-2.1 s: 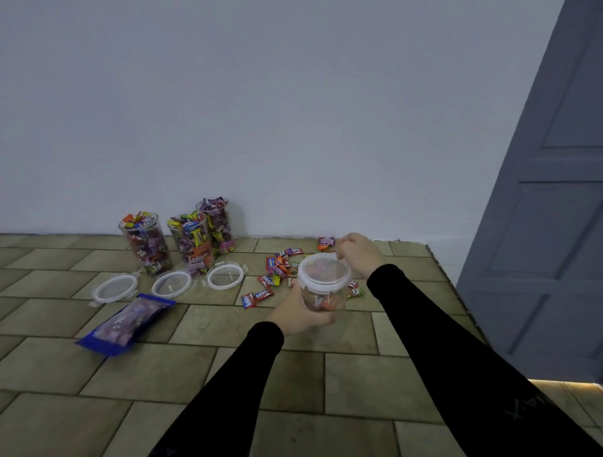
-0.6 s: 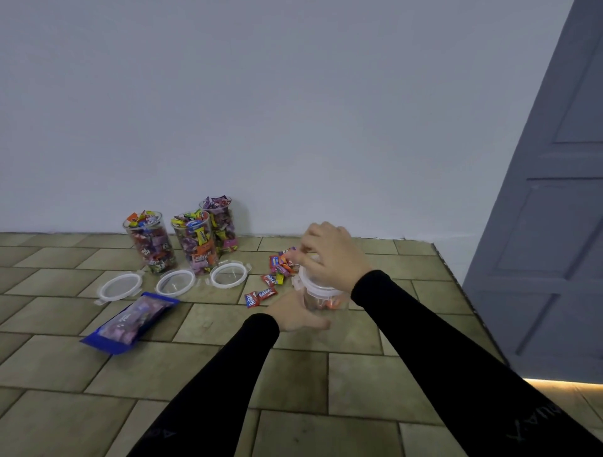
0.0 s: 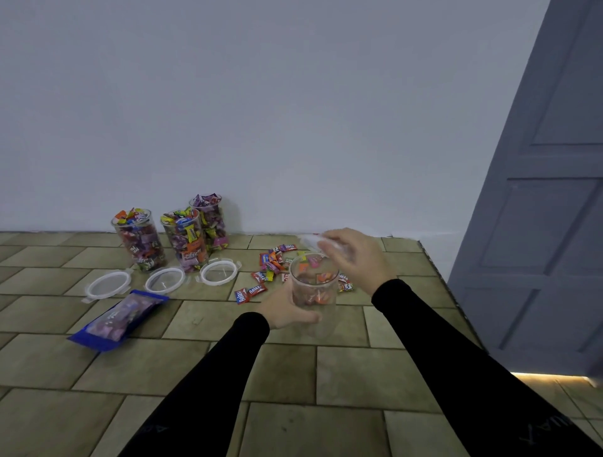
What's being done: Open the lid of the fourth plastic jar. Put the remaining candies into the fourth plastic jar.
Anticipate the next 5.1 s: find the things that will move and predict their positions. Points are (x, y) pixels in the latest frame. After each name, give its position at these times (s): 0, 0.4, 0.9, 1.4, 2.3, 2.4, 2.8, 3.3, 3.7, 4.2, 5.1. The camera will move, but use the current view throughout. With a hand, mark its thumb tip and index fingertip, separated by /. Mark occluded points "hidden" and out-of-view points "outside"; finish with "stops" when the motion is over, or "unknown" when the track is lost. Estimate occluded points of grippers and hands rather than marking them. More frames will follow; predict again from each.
white-rimmed jar lid: (326, 247) (357, 299) (353, 325) stops
handful of green and mixed candies: hidden hidden hidden hidden (289, 254) (292, 255) (294, 261) (298, 262) (291, 240) (285, 203) (294, 232)
handful of orange and pink candies: hidden hidden hidden hidden (319, 246) (319, 247) (312, 263) (318, 268) (332, 244) (336, 215) (331, 232)
left hand: (325, 322)/(311, 281) (321, 327)/(309, 287) (312, 331)/(307, 294) (292, 294)/(294, 281) (302, 250)/(291, 241) (302, 250)/(292, 241) (299, 256)/(295, 252) (298, 256)/(292, 259) (298, 233)/(292, 244) (298, 196)/(298, 204) (302, 222)/(299, 237)
right hand: (320, 243)/(320, 240) (367, 266)/(357, 289) (353, 305)/(363, 309) (338, 276)/(344, 279) (302, 247)/(311, 232) (302, 246)/(310, 236) (300, 250)/(310, 254) (305, 251)/(314, 263) (316, 226)/(318, 241) (320, 187)/(318, 212) (320, 212)/(314, 222)

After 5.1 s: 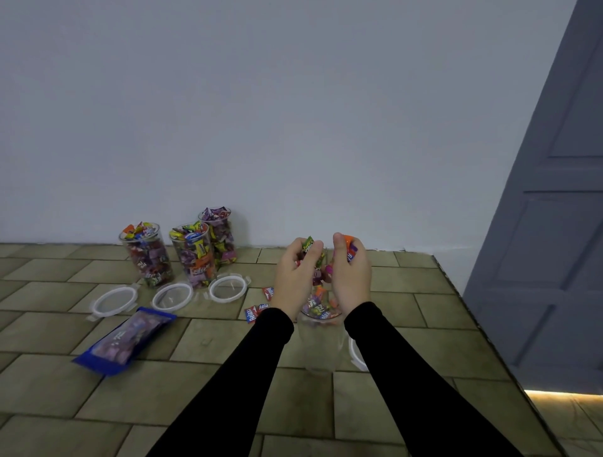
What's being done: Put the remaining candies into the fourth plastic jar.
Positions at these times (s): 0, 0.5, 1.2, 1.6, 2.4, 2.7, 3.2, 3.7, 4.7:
handful of green and mixed candies: (310, 253) (315, 280) (321, 351) (321, 351) hidden hidden hidden hidden hidden
handful of orange and pink candies: (347, 250) (352, 250) (350, 250) (338, 259) (323, 354) (323, 354) hidden hidden hidden
handful of dark and red candies: hidden hidden hidden hidden hidden hidden (308, 280) (305, 286) (303, 253)
handful of orange and blue candies: hidden hidden hidden hidden hidden hidden (335, 294) (320, 285) (342, 247)
left hand: (319, 242)/(316, 259) (322, 262)/(322, 260) (293, 257)/(312, 272) (292, 280)/(329, 296) (297, 282)/(327, 299) (303, 286)/(316, 292) (334, 312)/(321, 277) (319, 287)/(310, 278) (311, 251)/(309, 250)
right hand: (338, 231)/(331, 241) (343, 229)/(336, 244) (341, 230)/(335, 240) (334, 237)/(330, 246) (327, 241)/(305, 251) (350, 244)/(337, 252) (330, 294)/(336, 280) (318, 286)/(320, 285) (331, 238)/(336, 250)

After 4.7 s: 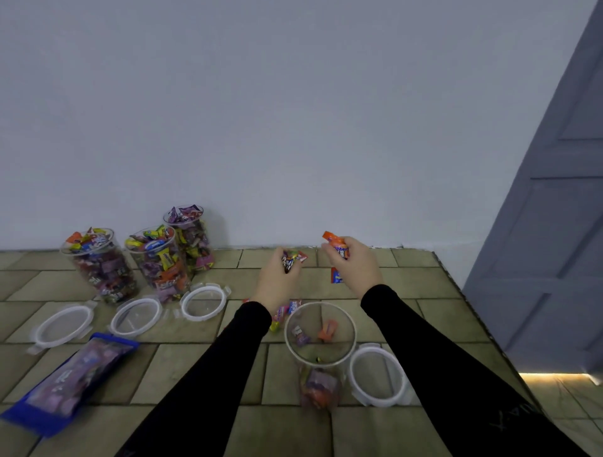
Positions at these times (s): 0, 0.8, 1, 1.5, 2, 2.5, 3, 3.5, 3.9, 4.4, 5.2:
handful of dark and red candies: (291, 261) (290, 269) (294, 285) (301, 297) (300, 294) (320, 386) hidden hidden hidden hidden hidden
handful of orange and blue candies: (336, 252) (357, 251) (355, 257) (352, 255) (352, 254) (349, 253) (330, 262) (317, 290) (312, 365) (312, 365) hidden
handful of red and yellow candies: hidden (238, 346) (238, 346) (238, 346) (238, 346) (238, 346) (238, 346) (238, 346) (238, 346) (248, 319) (258, 307)
left hand: (300, 257)/(298, 256) (302, 262)/(300, 257) (309, 277)/(306, 271) (315, 300)/(318, 295) (317, 291)/(321, 270) (279, 303)/(322, 308) (275, 299)/(323, 310) (274, 296)/(319, 308) (261, 294)/(304, 303) (272, 319)/(257, 297) (270, 305)/(261, 305)
right hand: (323, 243)/(330, 256) (353, 229)/(351, 260) (353, 235)/(351, 268) (352, 235)/(345, 262) (356, 236)/(345, 259) (350, 236)/(343, 259) (330, 253)/(320, 260) (329, 287)/(301, 282) (352, 244)/(327, 251) (295, 319)/(308, 302) (284, 312)/(287, 304)

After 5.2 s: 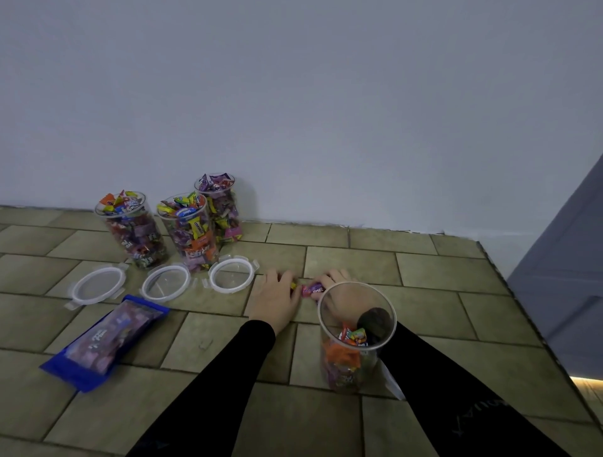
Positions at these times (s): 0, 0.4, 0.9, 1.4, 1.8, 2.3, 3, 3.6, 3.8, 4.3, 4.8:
clear plastic jar: (351, 335) (351, 335) (351, 335) (351, 335) (351, 335) (351, 335) (327, 332) (311, 320) (307, 315) stops
handful of red and yellow candies: (288, 285) (286, 289) (293, 279) (309, 251) (333, 289) (344, 320) hidden hidden hidden hidden hidden
handful of purple and orange candies: (325, 286) (324, 287) (351, 262) (380, 228) (381, 257) (384, 256) (341, 285) hidden hidden hidden hidden
pink wrapped candy: (311, 289) (311, 289) (311, 289) (311, 289) (311, 289) (311, 289) (311, 289) (311, 289) (323, 293) (344, 235) hidden
left hand: (299, 284)/(289, 283) (300, 282)/(287, 282) (303, 271)/(297, 283) (313, 224)/(316, 250) (327, 249)/(337, 260) (328, 256)/(355, 274) (282, 278)/(331, 293) (277, 279)/(313, 291) (276, 276)/(312, 288) (270, 272)/(305, 282) (273, 278)/(299, 282)
right hand: (313, 292)/(316, 285) (319, 290)/(322, 285) (341, 258)/(344, 264) (370, 210)/(365, 215) (382, 236)/(373, 243) (386, 237)/(375, 245) (334, 267)/(329, 277) (335, 280)/(334, 269) (318, 298)/(319, 295) (341, 236)/(342, 233) (298, 277)/(289, 270)

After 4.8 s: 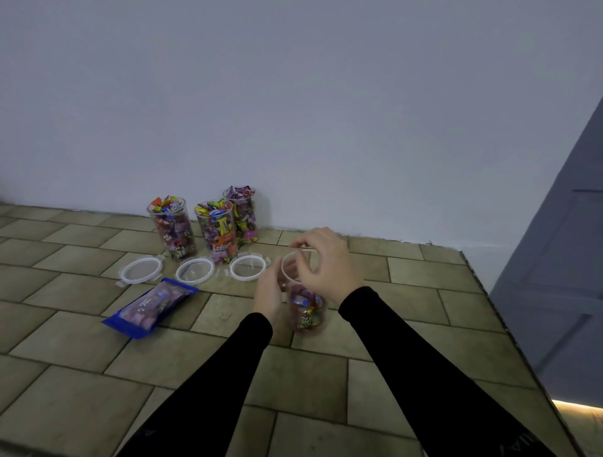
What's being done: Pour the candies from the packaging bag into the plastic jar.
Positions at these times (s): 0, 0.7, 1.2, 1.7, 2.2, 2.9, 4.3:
clear plastic jar: (305, 292) (292, 286) stops
blue-edged candy bag: (151, 307) (161, 303) (159, 301) (203, 254) (223, 271) (227, 264) (231, 234)
left hand: (281, 260)/(300, 264) (138, 294)/(133, 296) (133, 291)/(137, 304) (192, 238)/(188, 227) (234, 242)/(238, 239) (238, 250)/(241, 251) (258, 271)/(237, 220)
right hand: (299, 252)/(293, 248) (198, 276)/(198, 286) (199, 286)/(201, 296) (234, 282)/(236, 292) (229, 233)/(232, 250) (245, 242)/(241, 254) (247, 212)/(254, 226)

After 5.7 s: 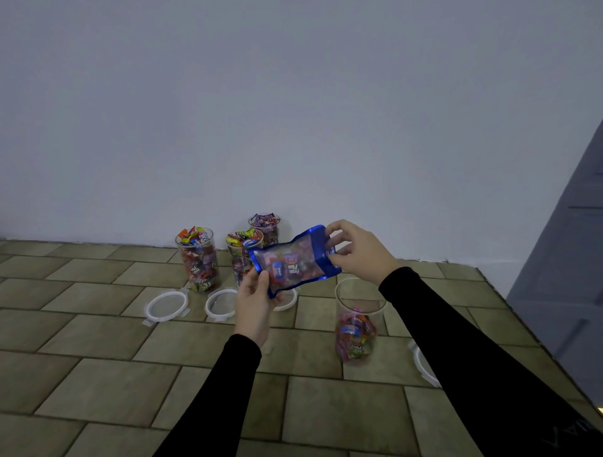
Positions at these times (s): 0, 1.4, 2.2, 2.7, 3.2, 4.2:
blue-edged candy bag: (294, 262) (339, 260) (341, 251) (340, 244) (342, 238) (355, 234)
left hand: (265, 272)/(270, 264) (313, 236)/(319, 227) (316, 222)/(324, 220) (312, 213)/(320, 209) (311, 209)/(320, 204) (327, 223)/(317, 215)
right hand: (327, 253)/(323, 235) (372, 286)/(372, 284) (375, 276)/(375, 274) (375, 268)/(376, 265) (380, 262)/(382, 258) (402, 238)/(395, 239)

